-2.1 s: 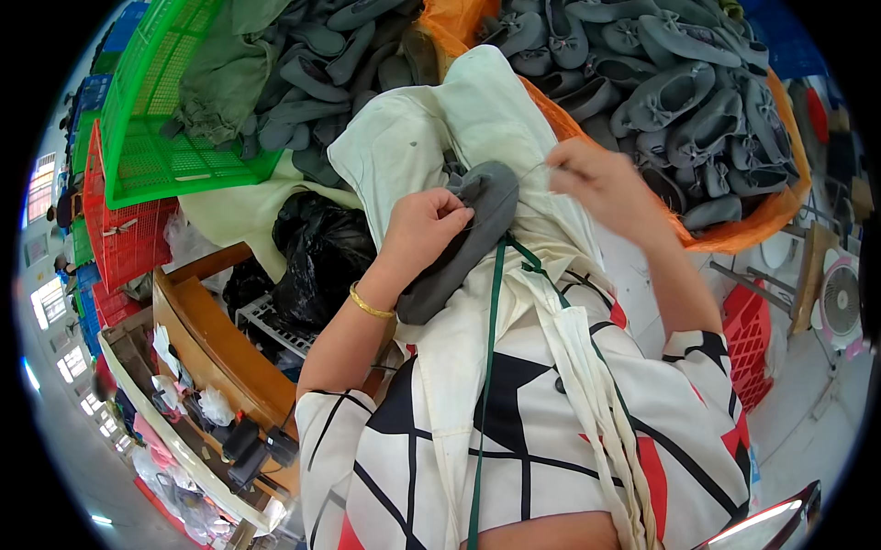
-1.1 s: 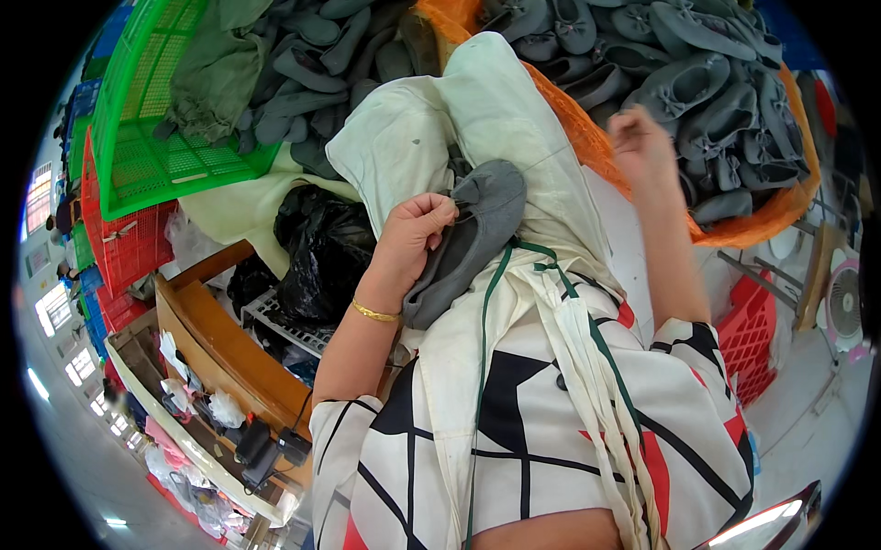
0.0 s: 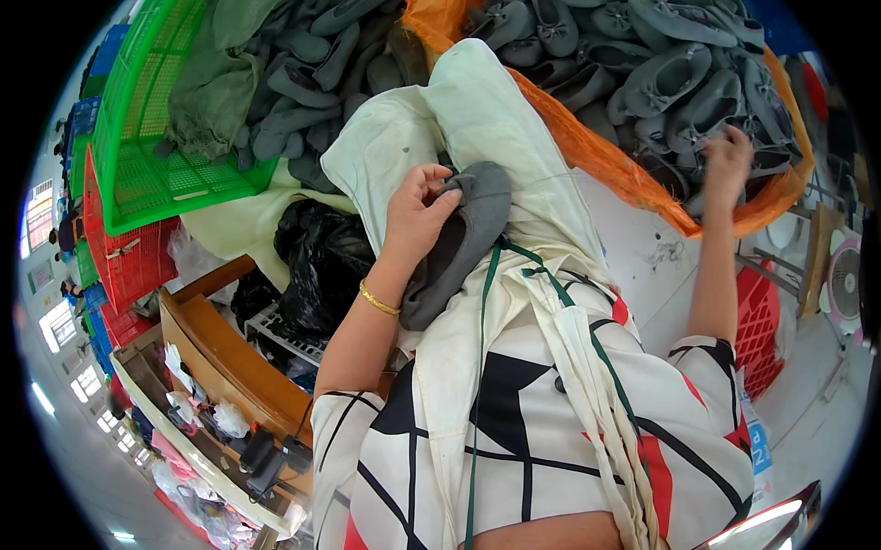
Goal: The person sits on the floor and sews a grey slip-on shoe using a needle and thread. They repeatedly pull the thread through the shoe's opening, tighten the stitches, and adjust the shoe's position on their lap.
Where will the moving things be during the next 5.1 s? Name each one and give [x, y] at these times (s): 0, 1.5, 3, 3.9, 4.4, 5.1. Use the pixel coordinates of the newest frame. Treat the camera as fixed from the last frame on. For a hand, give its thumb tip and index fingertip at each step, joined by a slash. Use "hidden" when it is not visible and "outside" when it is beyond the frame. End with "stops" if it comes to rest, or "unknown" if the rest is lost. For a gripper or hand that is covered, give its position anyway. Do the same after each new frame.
needle and thread: [702, 142] [467, 198] [625, 101] [551, 142] [514, 166] [516, 184]
small scissors: hidden hidden [500, 234] [530, 230] [496, 202] [524, 239]
left hand: [458, 197]/[447, 176] [464, 208]/[466, 209] [462, 184]/[456, 186] [464, 180]/[467, 182] [467, 184]/[470, 187] [477, 207]/[475, 202]
right hand: [716, 134]/[721, 129] [477, 187]/[477, 188] [647, 94]/[637, 87] [540, 239]/[538, 226] [497, 213]/[505, 194] [516, 213]/[517, 197]

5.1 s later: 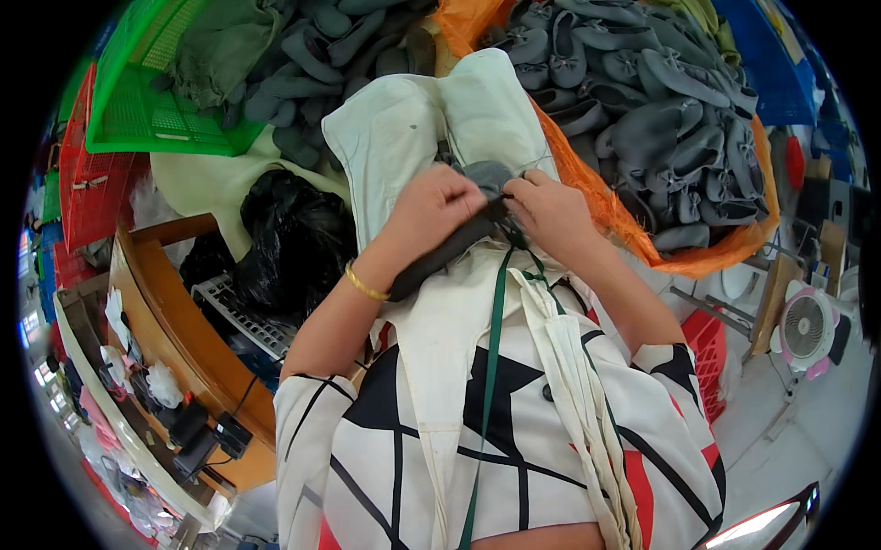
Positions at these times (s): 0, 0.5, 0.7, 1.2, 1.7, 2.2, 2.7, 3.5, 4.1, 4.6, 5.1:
grey slip-on shoe with bow: [452, 234] [451, 210] [460, 198] [449, 192] [506, 135] hidden hidden hidden hidden hidden hidden
needle and thread: [513, 181] [565, 156] hidden hidden hidden [686, 61] [527, 157] [455, 185] [457, 208] [453, 215] [452, 226]
grey fabric bow: hidden hidden hidden hidden hidden hidden hidden [439, 192] [447, 216] [446, 221] [451, 234]
left hand: [474, 195]/[471, 191] [469, 234]/[468, 215] [457, 235]/[460, 204] [466, 211]/[466, 192] [473, 172]/[470, 144] [437, 200]/[436, 181] [430, 197]/[420, 183] [434, 197]/[429, 176] [433, 223]/[435, 202] [434, 228]/[435, 209] [443, 241]/[446, 223]
right hand: [509, 208]/[512, 193] [568, 169]/[560, 166] [536, 170]/[531, 181] [515, 176]/[519, 185] [560, 146]/[545, 161] [701, 67]/[682, 66] [533, 161]/[527, 159] [460, 194]/[457, 184] [477, 207]/[469, 205] [475, 219]/[463, 215] [469, 225]/[461, 223]

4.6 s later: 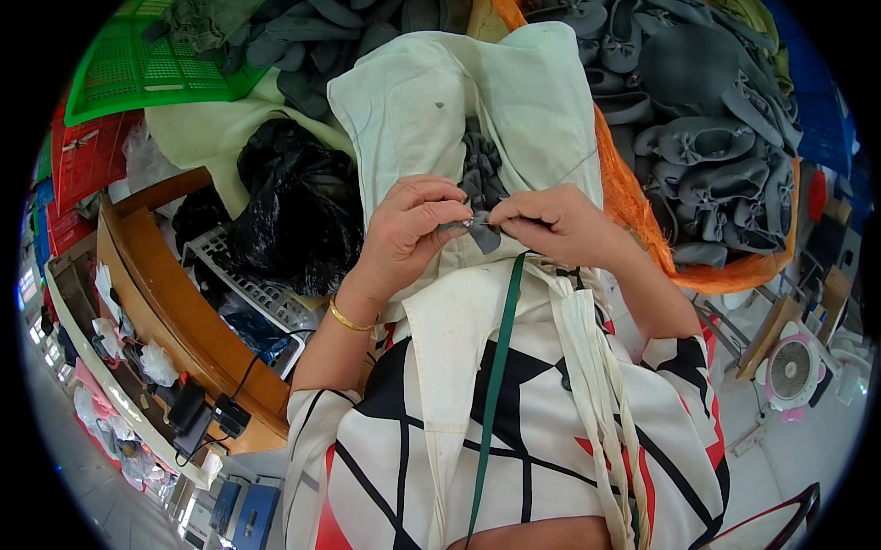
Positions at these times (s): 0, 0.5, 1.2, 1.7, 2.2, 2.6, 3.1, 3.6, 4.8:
needle and thread: [485, 220] [482, 233] [487, 244] [479, 222] [638, 158] [726, 144] [547, 91] hidden hidden
grey fabric bow: [476, 227] [480, 243] [487, 258] [469, 231] [466, 189] [455, 168] [519, 92] [583, 81] [525, 56]
bunch of grey slip-on shoes: hidden hidden hidden hidden hidden [299, 34] [299, 34] [305, 38] [351, 78]
left hand: [461, 233]/[467, 213] [470, 248]/[476, 231] [486, 266]/[484, 249] [480, 237]/[480, 225] [451, 201]/[449, 185] [447, 174]/[444, 164] [431, 94]/[437, 88] [297, 22]/[286, 16] [364, 85]/[362, 83]
right hand: [510, 230]/[497, 223] [502, 236]/[493, 231] [489, 253]/[488, 233] [496, 243]/[490, 230] [687, 145]/[681, 146] [754, 157]/[758, 158] [547, 103]/[548, 88] [595, 95]/[589, 79] [543, 67]/[536, 48]

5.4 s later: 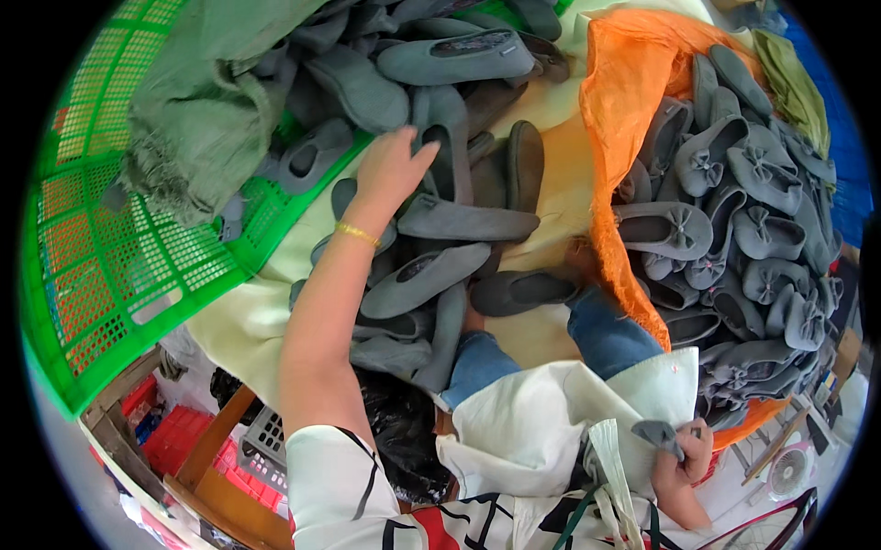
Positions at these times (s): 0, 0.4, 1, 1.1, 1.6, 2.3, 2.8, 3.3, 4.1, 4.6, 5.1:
grey slip-on shoe: [454, 59] [468, 60] [452, 92] [447, 116] [441, 263] [411, 338] [410, 340] [425, 504] [539, 513] [563, 492] [562, 490]
needle and thread: hidden hidden hidden hidden hidden hidden hidden hidden [554, 531] [742, 435] [600, 505]
grey fabric bow: [661, 437] [690, 439] [685, 437] [682, 436] [669, 417] [655, 407] [654, 406] [650, 431] [547, 513] [549, 508] [554, 504]
dark grey slip-on shoe: [530, 55] [530, 55] [505, 55] [502, 84] [506, 199] [506, 199] [506, 199] [506, 199] hidden hidden hidden
left hand: [438, 148]/[418, 140] [490, 31]/[471, 20] [494, 83]/[484, 74] [486, 104]/[474, 98] [466, 234]/[474, 209] [384, 330]/[360, 307] [455, 365]/[432, 369] [425, 524]/[422, 516] [554, 517]/[556, 511] [565, 510]/[565, 488] [578, 499]/[576, 485]
right hand: [671, 438]/[673, 441] [694, 443]/[697, 440] [681, 449]/[682, 455] [680, 444]/[683, 455] [675, 430]/[680, 424] [660, 424]/[668, 421] [658, 423]/[666, 421] [655, 446]/[652, 441] [564, 532]/[565, 525] [750, 439]/[751, 433] [606, 509]/[602, 503]

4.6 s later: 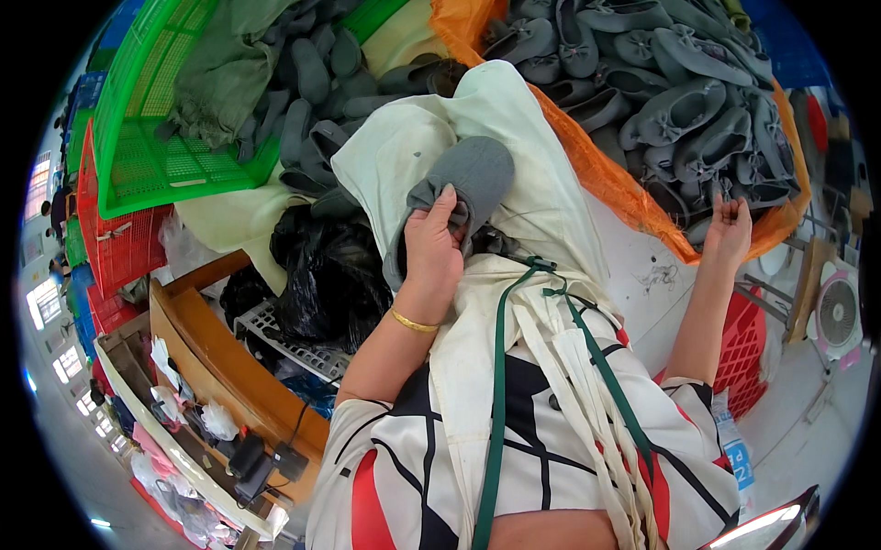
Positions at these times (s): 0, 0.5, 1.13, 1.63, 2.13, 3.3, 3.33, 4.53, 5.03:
grey slip-on shoe: [457, 197] [456, 194] [457, 194] [458, 194] [447, 196] [452, 184] stops
needle and thread: [721, 197] [496, 193] [481, 191] [481, 192] [463, 183] [565, 150] [569, 156] [478, 223] [469, 223]
grey fabric bow: [438, 203] [442, 198] [444, 198] [442, 198] [444, 201] hidden hidden [461, 209] [462, 211]
left hand: [447, 190]/[449, 180] [461, 181]/[462, 177] [465, 189]/[463, 183] [463, 187]/[462, 185] [468, 192]/[466, 181] [450, 220]/[446, 203] [455, 218]/[451, 203] [449, 215]/[464, 221] [450, 216]/[466, 221]
right hand: [734, 197]/[731, 191] [508, 202]/[501, 196] [497, 204]/[492, 201] [494, 202]/[492, 199] [483, 191]/[485, 188] [578, 138]/[587, 155] [595, 138]/[605, 154] [499, 227]/[492, 223] [490, 232]/[477, 223]

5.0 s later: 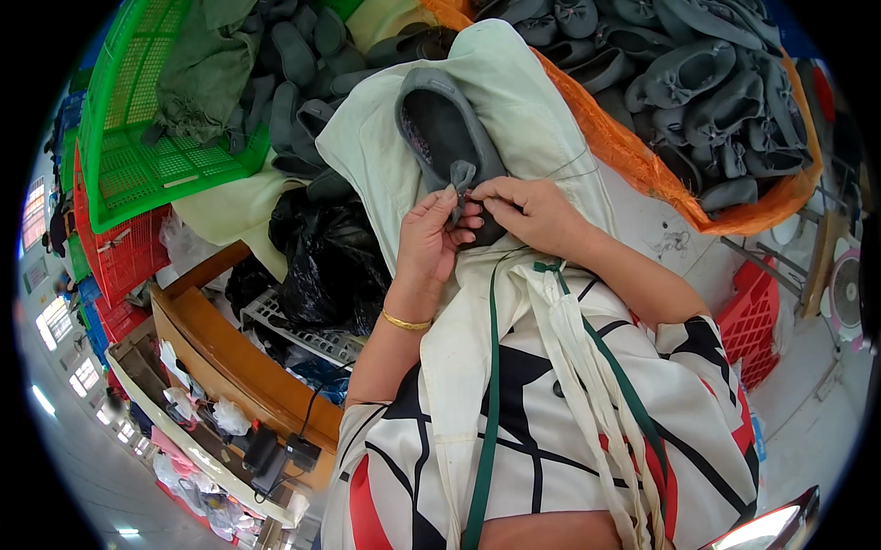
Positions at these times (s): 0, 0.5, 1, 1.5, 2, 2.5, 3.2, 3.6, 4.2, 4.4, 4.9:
needle and thread: [468, 195] [466, 194] [486, 200] [489, 197] [491, 195] [488, 195] [475, 193] [456, 224] [803, 115] [801, 124] [456, 200]
grey fabric bow: [460, 183] [460, 180] [480, 187] [481, 187] [483, 182] [480, 181] [484, 193] [491, 203] [501, 218] [497, 213] [481, 239]
left hand: [447, 189]/[465, 193] [447, 190]/[464, 193] [470, 200]/[473, 199] [476, 201]/[478, 198] [472, 197]/[474, 191] [474, 199]/[477, 194] [479, 204]/[478, 199] [483, 218]/[480, 206] [487, 229]/[483, 219] [482, 222]/[480, 213] [464, 243]/[465, 235]
right hand: [491, 204]/[477, 194] [492, 203]/[476, 192] [494, 202]/[494, 207] [494, 200]/[495, 205] [501, 205]/[490, 202] [492, 196]/[494, 200] [485, 182]/[481, 163] [461, 230]/[472, 224] [826, 112]/[824, 124] [821, 115]/[815, 110] [466, 203]/[465, 202]

